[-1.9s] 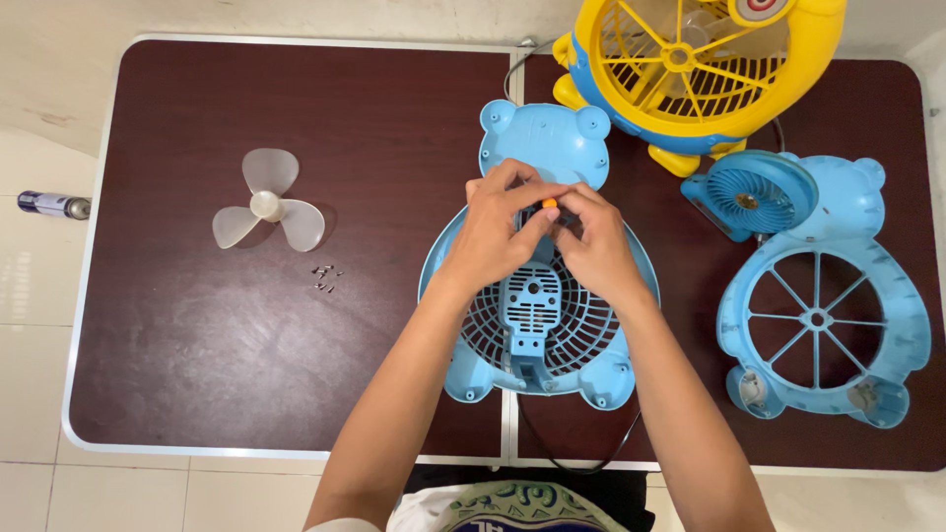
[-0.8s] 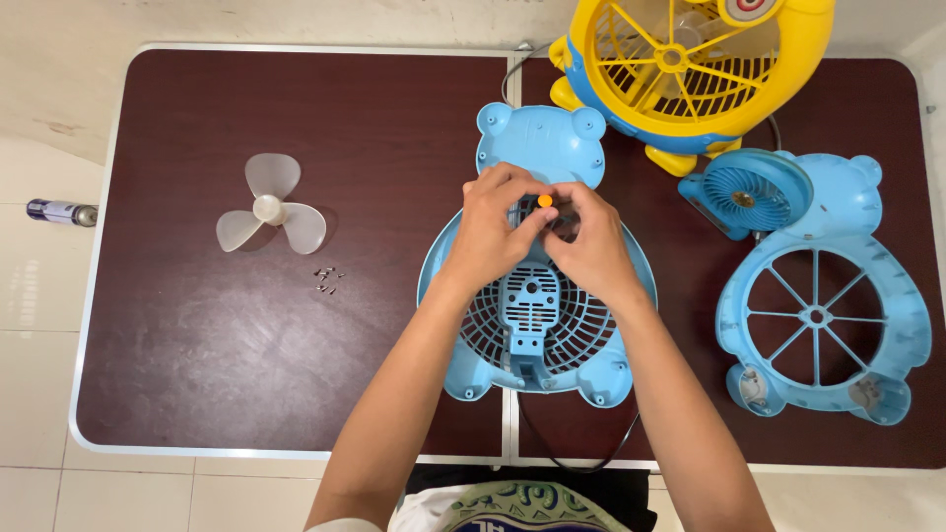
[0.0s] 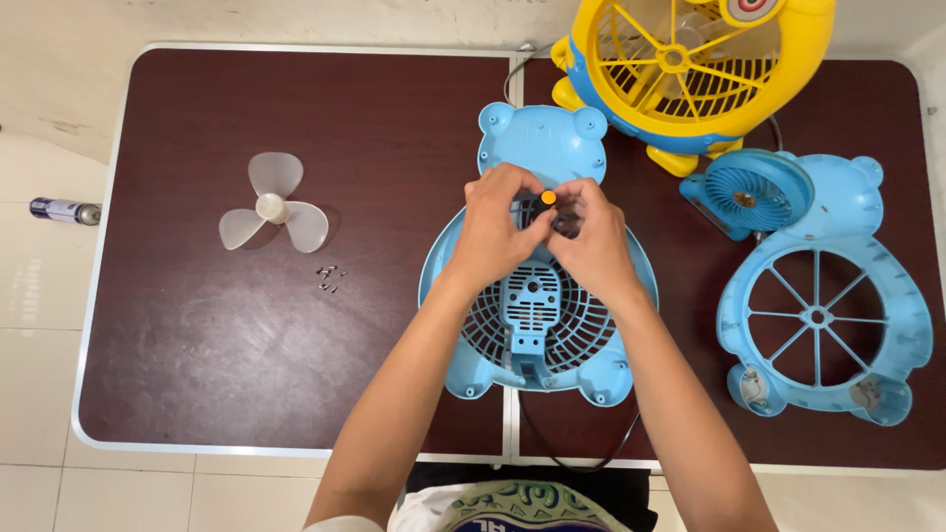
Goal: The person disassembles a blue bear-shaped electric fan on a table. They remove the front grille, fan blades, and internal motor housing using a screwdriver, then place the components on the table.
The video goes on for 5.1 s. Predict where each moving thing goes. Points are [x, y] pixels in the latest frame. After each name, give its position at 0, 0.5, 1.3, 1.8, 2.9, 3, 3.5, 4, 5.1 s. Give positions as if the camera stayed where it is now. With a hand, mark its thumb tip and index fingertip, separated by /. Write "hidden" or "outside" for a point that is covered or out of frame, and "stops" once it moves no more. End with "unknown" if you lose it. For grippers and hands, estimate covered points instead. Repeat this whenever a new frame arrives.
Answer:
orange and black screwdriver: [547, 201] [551, 200] [548, 202] [551, 196] [551, 199] [550, 202] [549, 202] [551, 201] [514, 188]
left hand: [552, 215]/[539, 193] [553, 214]/[555, 191] [559, 215]/[552, 192] [548, 209]/[563, 181] [554, 213]/[550, 189] [559, 218]/[543, 192] [557, 218]/[542, 195] [550, 219]/[554, 192] [517, 200]/[525, 170]
right hand: [543, 220]/[558, 196] [548, 219]/[550, 196] [544, 225]/[549, 196] [543, 217]/[549, 193] [541, 221]/[557, 194] [543, 217]/[559, 195] [542, 223]/[550, 194] [550, 218]/[547, 197] [553, 245]/[547, 198]

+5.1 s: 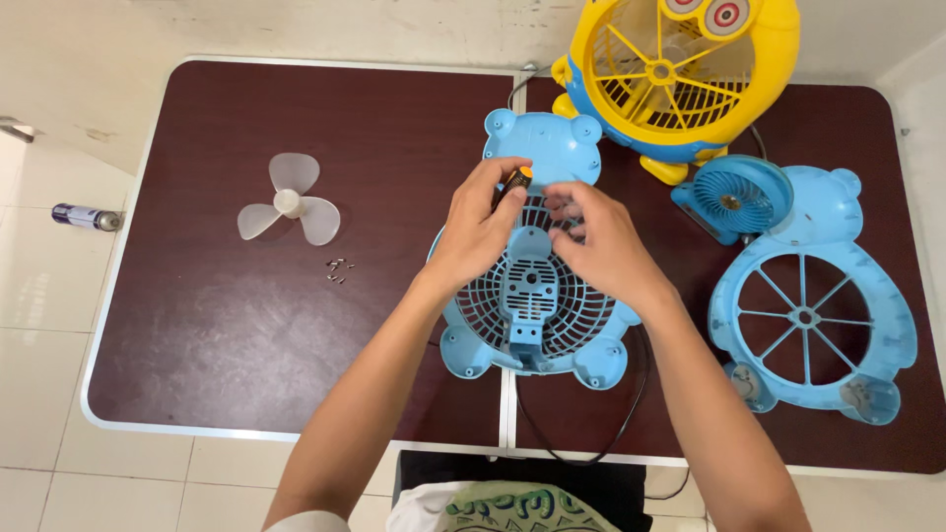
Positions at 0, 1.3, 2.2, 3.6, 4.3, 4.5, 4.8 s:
orange and black screwdriver: [517, 179] [522, 255] [543, 262] [551, 283] stops
blue bear-shaped rear fan housing: [535, 251] [537, 232] [541, 218] stops
blue slotted motor cover: [529, 282] [531, 271] [536, 252] stops
left hand: [520, 190]/[527, 163] [504, 296]/[531, 225] [544, 273]/[560, 237] [554, 302]/[548, 272] [554, 300]/[558, 276] [558, 301]/[557, 271] [552, 293]/[566, 274]
right hand: [553, 235]/[548, 192] [549, 301]/[539, 228] [554, 288]/[553, 243] [557, 304]/[555, 279] [553, 301]/[552, 284] [556, 301]/[554, 276] [547, 297]/[559, 281]

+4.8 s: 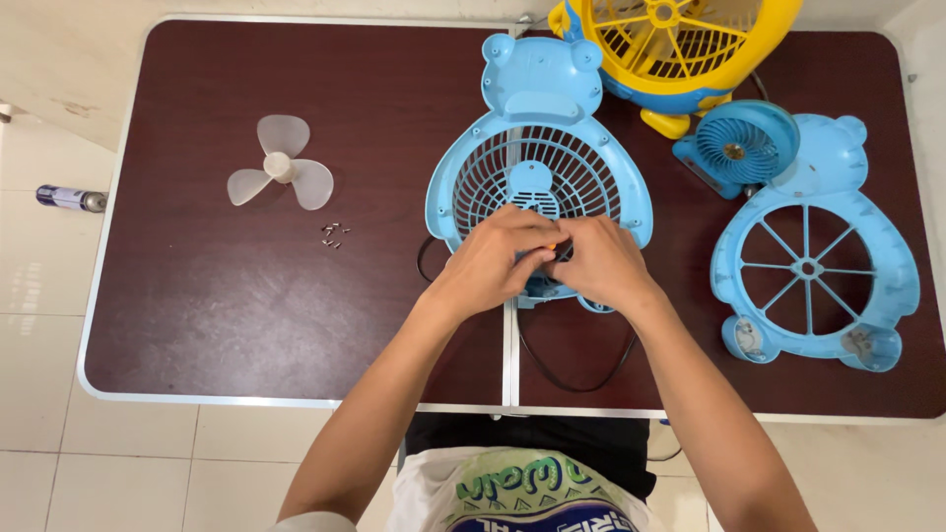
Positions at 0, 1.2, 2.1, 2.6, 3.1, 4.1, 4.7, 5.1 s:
orange and black screwdriver: [550, 248] [541, 246] [539, 245] [549, 248] [547, 249] [547, 246] [541, 241] [537, 232]
left hand: [549, 258]/[563, 237] [557, 263]/[534, 243] [559, 266]/[528, 235] [551, 267]/[545, 238] [554, 264]/[557, 239] [541, 263]/[560, 232] [546, 256]/[556, 228] [536, 243]/[552, 221]
right hand: [545, 263]/[556, 246] [544, 270]/[548, 239] [543, 265]/[551, 236] [549, 271]/[554, 238] [549, 271]/[554, 247] [544, 267]/[547, 239] [548, 263]/[546, 241] [536, 254]/[540, 232]

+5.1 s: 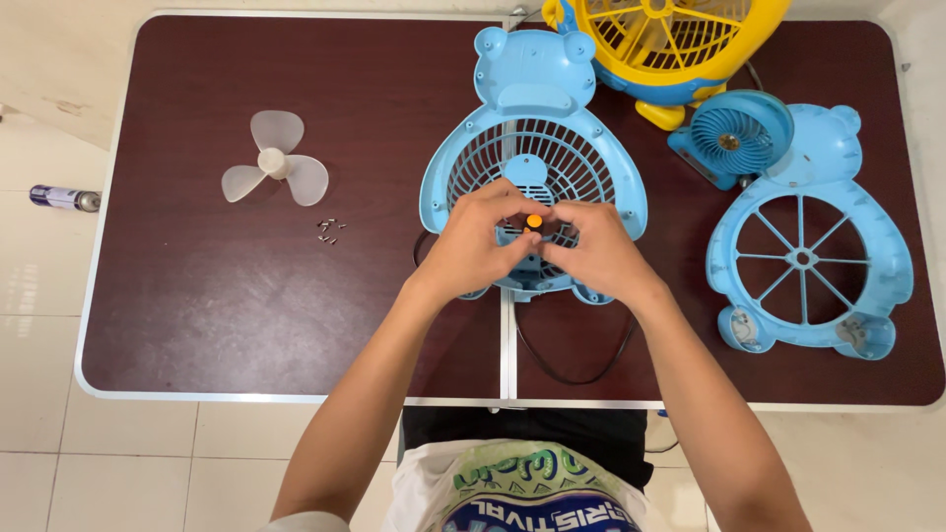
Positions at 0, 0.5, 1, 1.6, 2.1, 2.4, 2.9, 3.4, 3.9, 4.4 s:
orange and black screwdriver: [534, 225] [528, 229] [527, 238] [530, 237] [529, 235] [535, 237] [536, 226] [491, 178] [374, 187] [367, 206]
left hand: [532, 236]/[548, 213] [527, 241]/[543, 219] [521, 251]/[544, 229] [542, 261]/[531, 224] [539, 256]/[514, 230] [532, 251]/[548, 223] [539, 243]/[522, 204] [454, 190]/[465, 170] [340, 202]/[342, 189] [333, 205]/[344, 202]
right hand: [532, 247]/[537, 225] [529, 250]/[530, 225] [532, 257]/[540, 239] [534, 256]/[530, 230] [540, 259]/[534, 233] [533, 259]/[526, 233] [536, 251]/[535, 229] [485, 188]/[492, 153] [389, 200]/[383, 181] [393, 208]/[393, 202]

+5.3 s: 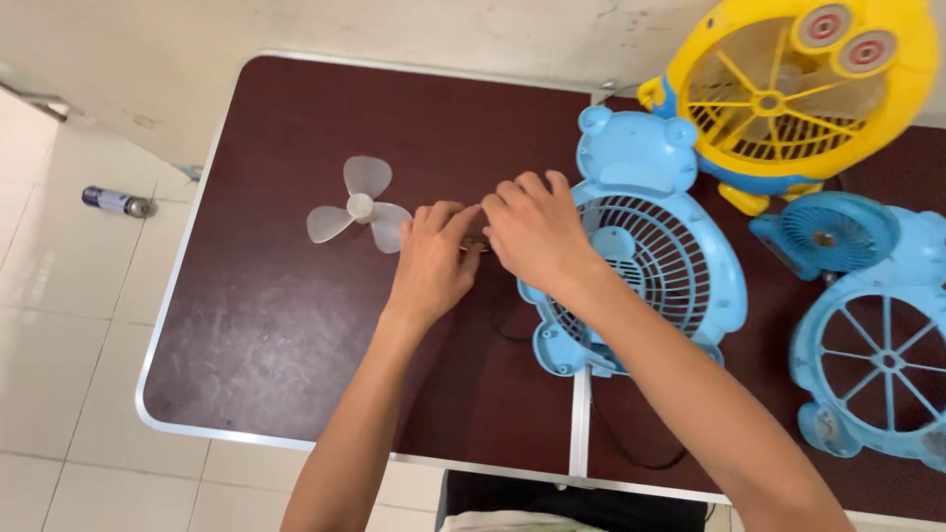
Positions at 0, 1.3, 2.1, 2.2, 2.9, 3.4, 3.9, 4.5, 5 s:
blue slotted motor cover: [616, 269] [620, 278] [621, 280] [618, 278] [617, 279] [621, 277] [628, 268] [585, 264] [516, 274]
small metal screw: hidden hidden hidden hidden hidden hidden [656, 276] [613, 275] [542, 280]
small metal screw: hidden hidden hidden hidden hidden hidden [609, 274] [564, 273] [494, 286]
left hand: [477, 250]/[478, 206] [588, 311]/[619, 240] [582, 304]/[615, 246] [583, 306]/[615, 244] [575, 301]/[614, 241] [583, 311]/[616, 238] [599, 317]/[631, 228] [560, 319]/[581, 227] [494, 330]/[499, 238]
right hand: [491, 232]/[495, 212] [645, 322]/[645, 247] [642, 323]/[646, 253] [644, 323]/[647, 254] [647, 319]/[640, 253] [650, 319]/[642, 251] [653, 318]/[641, 235] [616, 320]/[598, 232] [548, 327]/[521, 237]

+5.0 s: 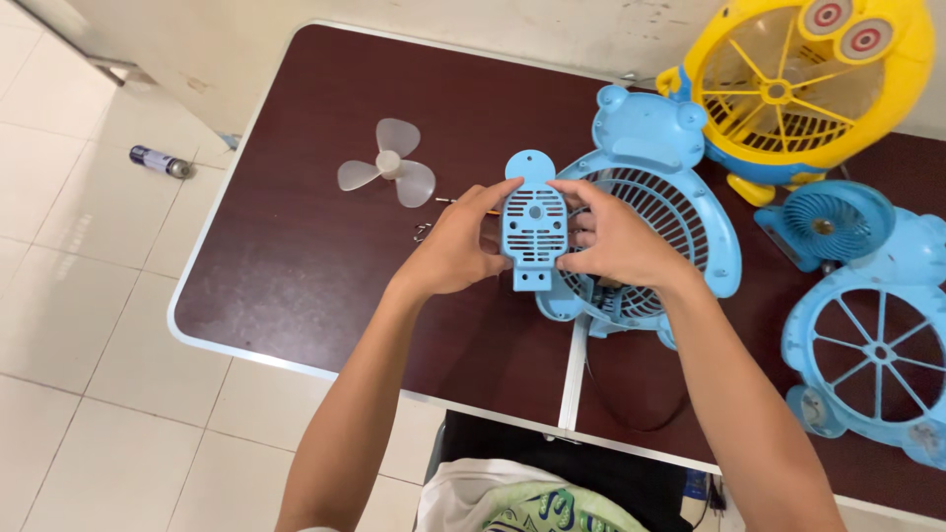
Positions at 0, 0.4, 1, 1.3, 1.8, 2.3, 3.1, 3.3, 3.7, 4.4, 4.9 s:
blue slotted motor cover: [534, 220] [472, 229] [451, 240] [451, 244] [446, 247] [429, 248] [395, 259] [393, 256] [403, 251] [438, 242] [432, 246]
small metal screw: [557, 225] [494, 233] [473, 247] [472, 253] [466, 256] [454, 257] [436, 259] [433, 258] hidden hidden hidden
small metal screw: [513, 226] [453, 237] [436, 249] [437, 251] [435, 253] hidden hidden hidden [393, 257] [425, 252] [423, 245]
left hand: [508, 265]/[523, 180] [457, 274]/[456, 193] [443, 280]/[437, 206] [432, 284]/[441, 210] [441, 258]/[440, 213] [425, 259]/[418, 216] [390, 270]/[381, 229] [387, 266]/[379, 226] [397, 262]/[392, 220] [426, 262]/[434, 214] [417, 264]/[424, 217]
right hand: [558, 268]/[542, 186] [489, 258]/[482, 198] [473, 259]/[476, 245] [474, 258]/[479, 251] [466, 257]/[473, 251] [448, 255]/[450, 247] [445, 261]/[446, 255] [444, 264]/[446, 259] [415, 263]/[409, 248] [430, 258]/[433, 250] [429, 248]/[425, 241]

